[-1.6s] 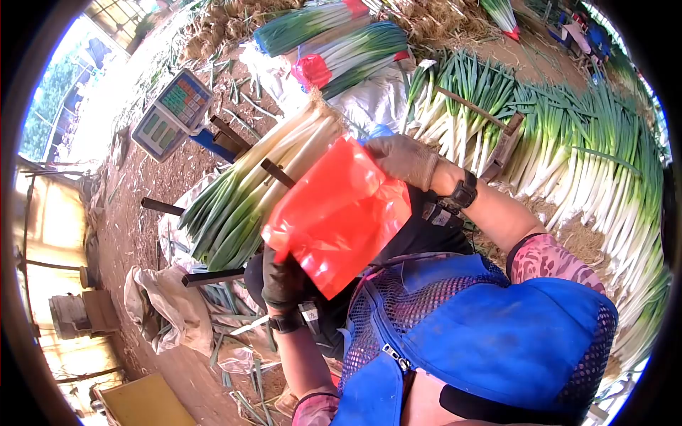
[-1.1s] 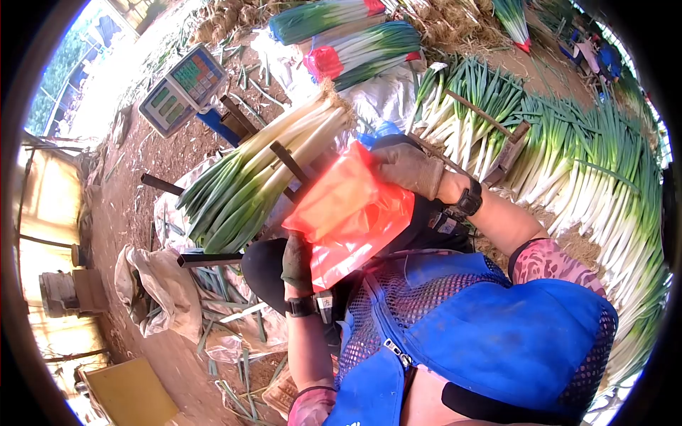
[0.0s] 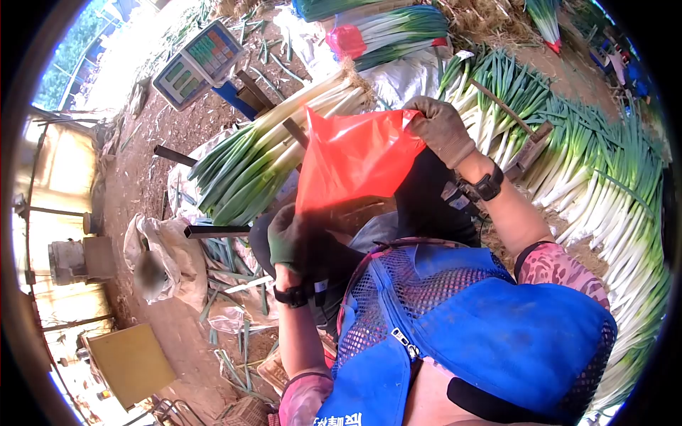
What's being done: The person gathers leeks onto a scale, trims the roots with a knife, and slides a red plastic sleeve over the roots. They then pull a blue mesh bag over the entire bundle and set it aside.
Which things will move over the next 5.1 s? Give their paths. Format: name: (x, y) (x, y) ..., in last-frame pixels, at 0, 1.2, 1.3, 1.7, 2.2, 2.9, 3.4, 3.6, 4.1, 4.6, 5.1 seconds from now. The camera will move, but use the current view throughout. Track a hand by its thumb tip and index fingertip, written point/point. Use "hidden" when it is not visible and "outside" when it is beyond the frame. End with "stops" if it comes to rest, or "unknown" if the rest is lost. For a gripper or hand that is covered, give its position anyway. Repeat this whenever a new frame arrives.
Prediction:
red plastic sleeve: (354, 158) (338, 56) (342, 50) (344, 30) (366, 28) (342, 54) (333, 73) (334, 74) (324, 83) (363, 81) (359, 74)
left hand: (305, 206)/(305, 202) (293, 77)/(289, 64) (297, 71)/(294, 58) (314, 52)/(310, 39) (307, 52)/(304, 54) (317, 46)/(323, 53) (328, 71)/(327, 78) (314, 80)/(317, 78) (322, 83)/(321, 88) (326, 78)/(326, 81) (329, 68)/(328, 70)
right hand: (395, 125)/(397, 125) (397, 39)/(387, 37) (391, 39)/(384, 36) (393, 30)/(413, 23) (407, 27)/(403, 19) (361, 69)/(363, 71) (373, 104)/(367, 106) (364, 94)/(359, 95) (377, 119)/(372, 118) (368, 89)/(369, 93) (358, 83)/(361, 86)

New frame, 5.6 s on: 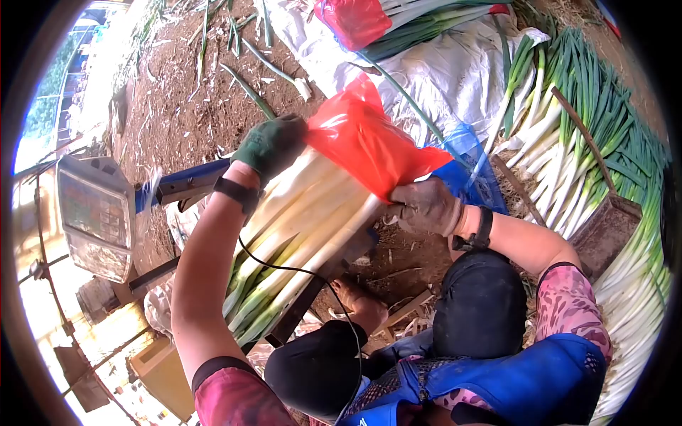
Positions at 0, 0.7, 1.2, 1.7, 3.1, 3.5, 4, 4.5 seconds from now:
red plastic sleeve: (368, 141) (374, 145) (376, 144) (376, 144) (383, 151) (388, 152) (380, 158) (375, 157)
left hand: (305, 137)/(305, 135) (308, 137)/(309, 135) (315, 134)/(318, 132) (307, 141)/(312, 132) (395, 217)/(387, 198) (397, 211)/(396, 196) (383, 217)/(378, 206) (378, 241)/(375, 231)
right hand: (392, 210)/(391, 200) (402, 193)/(396, 197) (372, 229)/(372, 228) (392, 214)/(379, 203) (397, 215)/(406, 210) (403, 218)/(408, 215) (391, 215)/(389, 207) (387, 213)/(393, 205)

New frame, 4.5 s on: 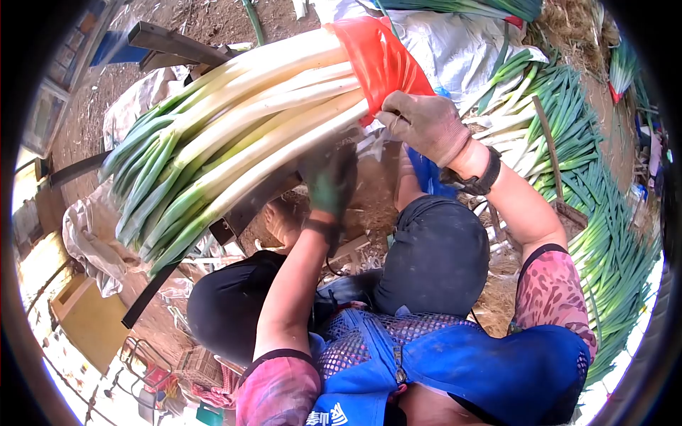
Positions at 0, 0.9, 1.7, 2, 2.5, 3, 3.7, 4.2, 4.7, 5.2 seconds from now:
red plastic sleeve: (384, 64) (378, 57) (384, 58) (385, 61) (388, 66) (383, 63) (371, 71) (385, 74) stops
blue mesh bag: (428, 170) (428, 170) (428, 170) (428, 170) (428, 170) (428, 170) (428, 170) (467, 157) (502, 221) hidden
left hand: (350, 154)/(350, 141) (409, 127)/(405, 116) (369, 126)/(373, 118) (378, 127)/(376, 117) (320, 37)/(329, 38) (365, 81)/(358, 52) (316, 32)/(302, 44) (409, 127)/(395, 103) (355, 313)/(357, 280) (525, 295)/(519, 256)
right hand: (384, 116)/(392, 110) (383, 109)/(390, 117) (381, 116)/(393, 116) (386, 123)/(394, 120) (373, 127)/(373, 125) (371, 131)/(377, 135) (451, 152)/(463, 147) (439, 186)/(440, 184) (482, 185)/(475, 180) unknown

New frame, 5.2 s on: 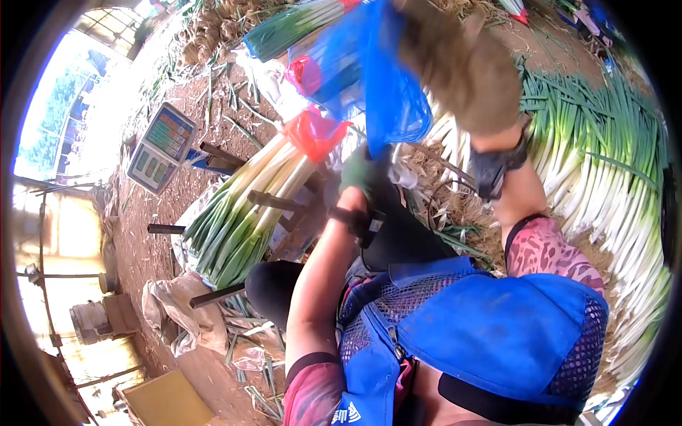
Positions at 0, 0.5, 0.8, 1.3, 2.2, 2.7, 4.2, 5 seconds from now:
blue mesh bag: (373, 80) (377, 142) (385, 172) (408, 156) (365, 129) (318, 85) (309, 139) (298, 151)
left hand: (390, 150)/(375, 141) (366, 170)/(365, 168) (422, 224)/(416, 205) (364, 159)/(360, 153) (314, 111)/(301, 121) (292, 74)/(296, 72) (268, 139)/(267, 140) (263, 148)/(259, 150)
right hand: (474, 15)/outside (405, 176)/(400, 161) (410, 146)/(397, 153) (457, 140)/(455, 144) (442, 164)/(439, 160) (350, 119)/(357, 121) (319, 176)/(322, 176) (318, 173)/(320, 175)

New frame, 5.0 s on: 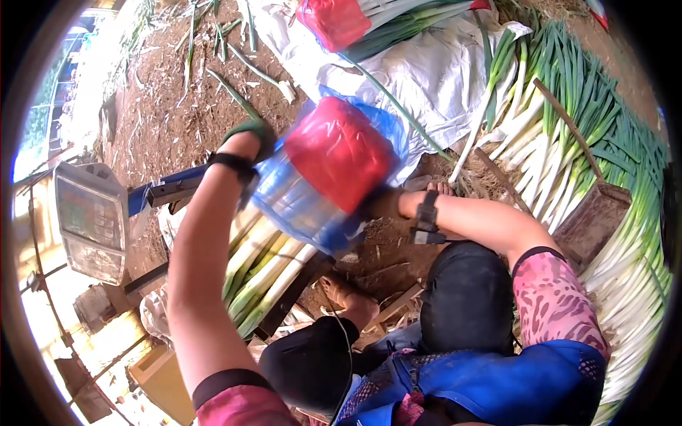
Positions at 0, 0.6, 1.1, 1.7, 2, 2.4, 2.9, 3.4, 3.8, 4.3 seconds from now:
red plastic sleeve: (339, 152) (339, 152) (339, 152) (339, 152) (339, 152) (345, 133) (352, 113) hidden hidden hidden
bundle of leeks: (275, 234) (275, 234) (275, 234) (275, 234) (275, 234) (275, 234) (271, 236) (236, 276) (206, 319) (142, 338)
blue mesh bag: (325, 181) (323, 192) (322, 204) (339, 272) (291, 214) (280, 242) (294, 221) (249, 283) (203, 333) hidden
left hand: (262, 149)/(256, 148) (306, 111)/(302, 108) (294, 108)/(289, 108) unknown
right hand: (358, 222)/(360, 221) (370, 199)/(366, 200) (365, 262)/(367, 250) (296, 264)/(304, 241) (262, 237)/(267, 218) (178, 279)/(186, 273) (212, 248)/(211, 246) (164, 341)/(169, 342) (130, 412)/(136, 403) unknown

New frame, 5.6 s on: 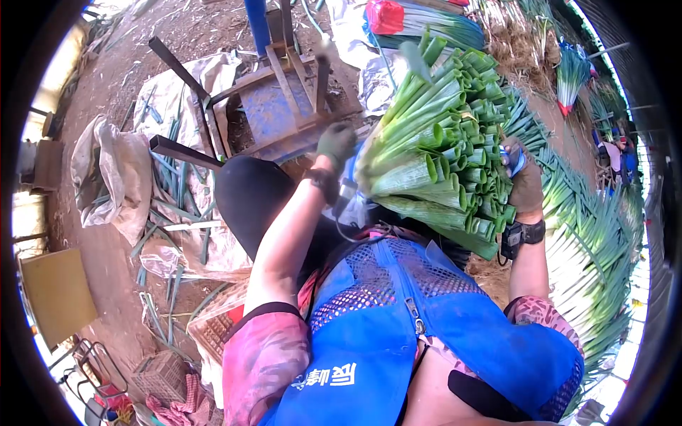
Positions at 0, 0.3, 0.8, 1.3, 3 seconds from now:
bundle of leeks: (439, 149) (437, 146) (436, 138) (445, 121) (336, 126)
blue mesh bag: (362, 165) (361, 159) (360, 163) (563, 123) (359, 116)
left hand: (359, 136)/(362, 132) (360, 166)/(354, 161) (355, 150)/(357, 148) (382, 112)/(385, 108) (324, 211)/(275, 145)
right hand: (513, 147)/(506, 148) (504, 152)/(499, 163) (529, 140)/(521, 139) (609, 97)/(600, 90) (513, 41)/(488, 20)

